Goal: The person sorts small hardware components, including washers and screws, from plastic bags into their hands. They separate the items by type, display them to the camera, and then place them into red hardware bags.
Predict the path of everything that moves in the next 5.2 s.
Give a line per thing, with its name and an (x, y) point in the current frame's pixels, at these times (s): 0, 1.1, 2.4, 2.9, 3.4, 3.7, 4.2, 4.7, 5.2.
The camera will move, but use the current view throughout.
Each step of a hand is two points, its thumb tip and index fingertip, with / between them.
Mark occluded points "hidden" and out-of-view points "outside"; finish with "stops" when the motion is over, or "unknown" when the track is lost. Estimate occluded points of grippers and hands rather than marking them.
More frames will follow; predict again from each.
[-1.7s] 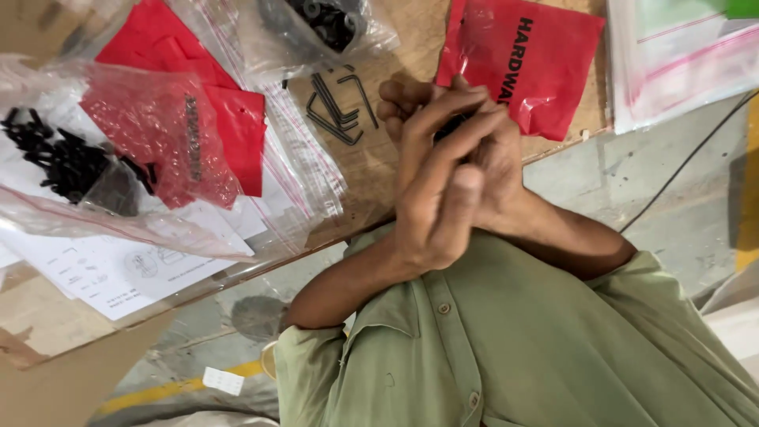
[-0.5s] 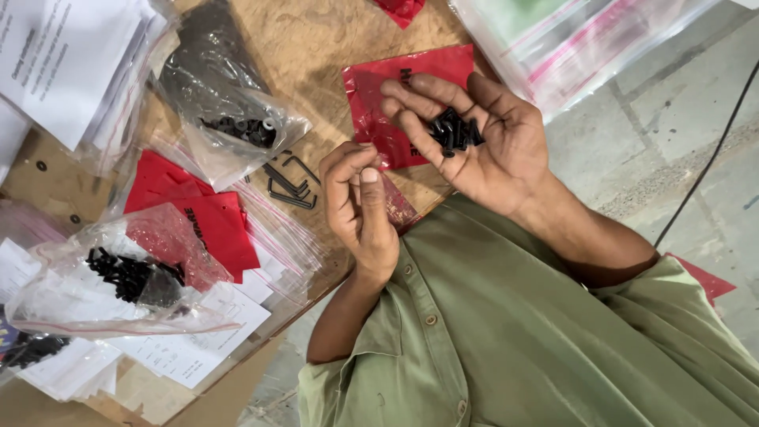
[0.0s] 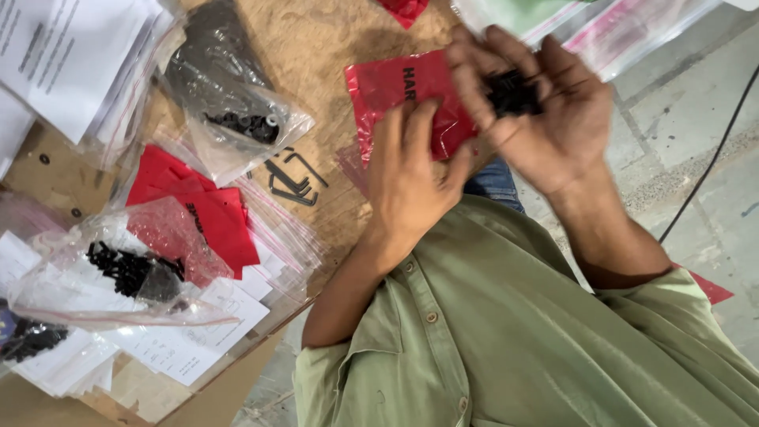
red hardware bag: (409, 101) (408, 91) (422, 115) (413, 139) (407, 149) (357, 16) outside outside outside
handful of black screws: (512, 94) (515, 130) hidden hidden hidden hidden hidden hidden hidden
left hand: (456, 139)/(430, 101) (435, 121)/(430, 110) (381, 136)/(369, 123) (443, 172)/(353, 106) (379, 164)/(378, 134) (333, 161)/(307, 135) (344, 179)/(334, 158) (348, 204)/(333, 193) (360, 215)/(345, 209)
right hand: (552, 39)/(489, 38) (535, 80)/(475, 92) (514, 118)/(500, 73) (438, 100)/(420, 83) (426, 159)/(410, 125) (397, 20)/(380, 3) outside (432, 52)/(407, 28) (265, 200)/(222, 215)

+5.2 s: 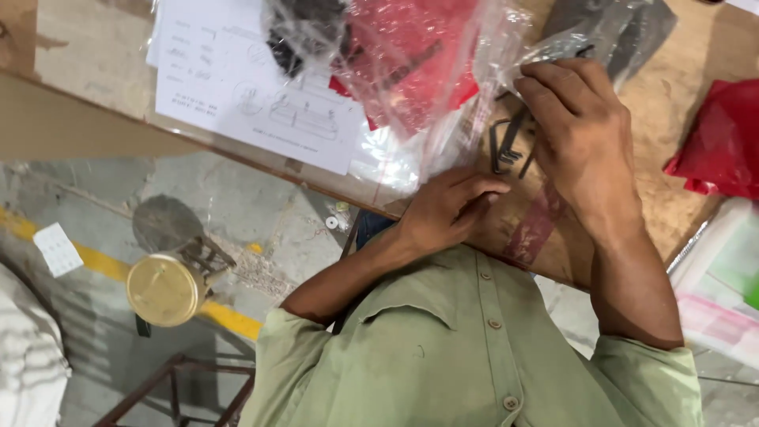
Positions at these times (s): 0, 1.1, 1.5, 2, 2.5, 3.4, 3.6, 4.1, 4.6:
red hardware bag: hidden hidden hidden hidden hidden (440, 91) (519, 184) (534, 183) (520, 190)
left hand: (493, 201)/(503, 187) (486, 201)/(497, 195) (471, 207)/(494, 193) (454, 223)/(457, 213) (447, 199)/(457, 189) (421, 127)/(421, 108) (459, 162)/(459, 155) (523, 199)/(515, 144) (505, 185)/(509, 171)
right hand: (540, 119)/(522, 80) (677, 101)/(685, 79) (647, 129)/(645, 116) (618, 175)/(621, 159) (600, 167)/(598, 157) (590, 168)/(590, 162) (595, 184)/(608, 159) (541, 201)/(542, 187) (537, 197)/(544, 208)

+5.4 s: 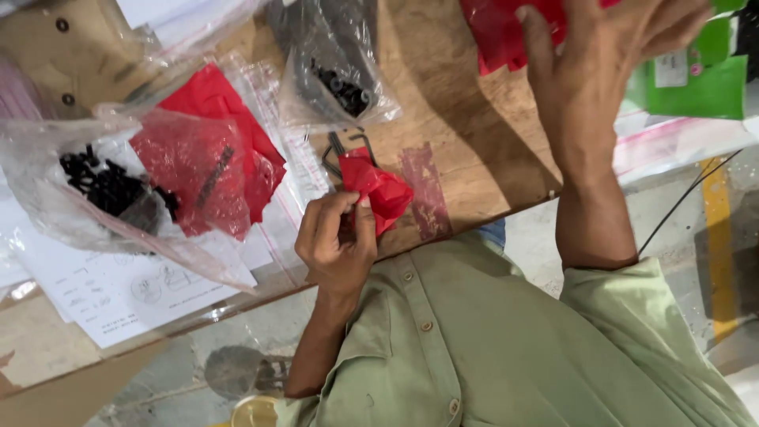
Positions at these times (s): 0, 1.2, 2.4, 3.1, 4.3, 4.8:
red hardware bag: (377, 190) (385, 198) (335, 205) (335, 220) (305, 221) (305, 221)
handful of black washers: hidden hidden hidden hidden (413, 55) (389, 139)
left hand: (359, 201)/(351, 195) (365, 204)/(356, 197) (305, 204)/(299, 202) (305, 211)/(297, 207) (359, 249)/(334, 216) (337, 115)/(376, 76)
right hand: (547, 42)/outside (515, 90)/(539, 72) (355, 99)/(332, 80) (366, 75)/(342, 57) (428, 24)/(408, 33) (440, 108)/(384, 87)

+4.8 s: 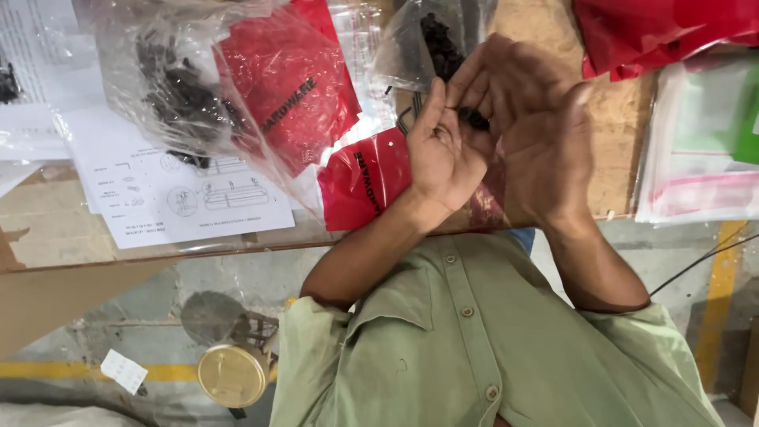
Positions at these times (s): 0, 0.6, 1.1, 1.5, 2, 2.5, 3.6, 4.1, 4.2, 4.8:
handful of black washers: (473, 117) (463, 119) (455, 134) (459, 133) (456, 130) (454, 135) (451, 142) (445, 159) (445, 158) (444, 152)
left hand: (433, 78)/(484, 51) (412, 81)/(479, 41) (396, 91)/(469, 47) (400, 94)/(475, 55) (395, 89)/(468, 51) (394, 89)/(471, 53) (373, 97)/(466, 52) (378, 101)/(469, 51) (374, 98)/(467, 52) (372, 98)/(466, 52)
right hand: (581, 83)/(516, 53) (467, 144)/(469, 127) (473, 144)/(471, 124) (479, 128)/(478, 106) (482, 130)/(484, 116) (460, 153)/(455, 140) (462, 151)/(456, 131) (438, 137)/(435, 119) (431, 152)/(428, 126) (472, 129)/(470, 114)

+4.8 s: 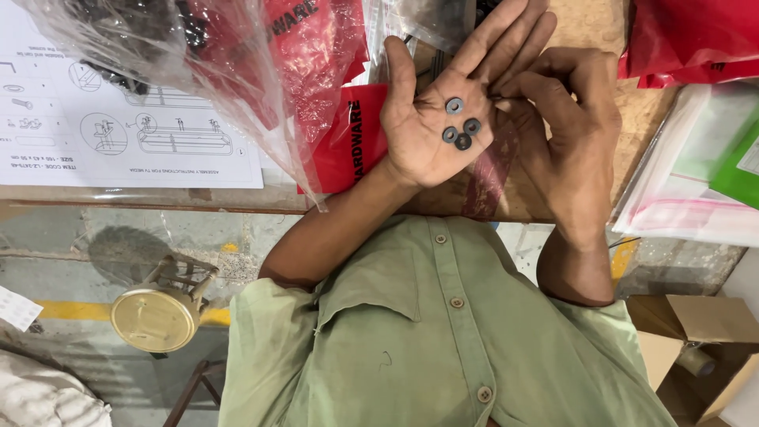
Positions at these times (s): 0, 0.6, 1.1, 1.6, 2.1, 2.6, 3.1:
handful of black washers: (460, 126) (461, 120) (457, 120) (476, 135) (493, 149) stops
left hand: (381, 36)/(518, 1) (382, 36)/(518, 4) (380, 34)/outside (426, 55)/(488, 44) (500, 85)/(547, 92) (492, 77)/(546, 94) (496, 76)/(564, 94)
right hand: (507, 106)/(513, 88) (506, 104)/(500, 74) (513, 108)/(505, 92) (416, 90)/(358, 57) (515, 15)/outside (492, 7)/outside (523, 1)/outside

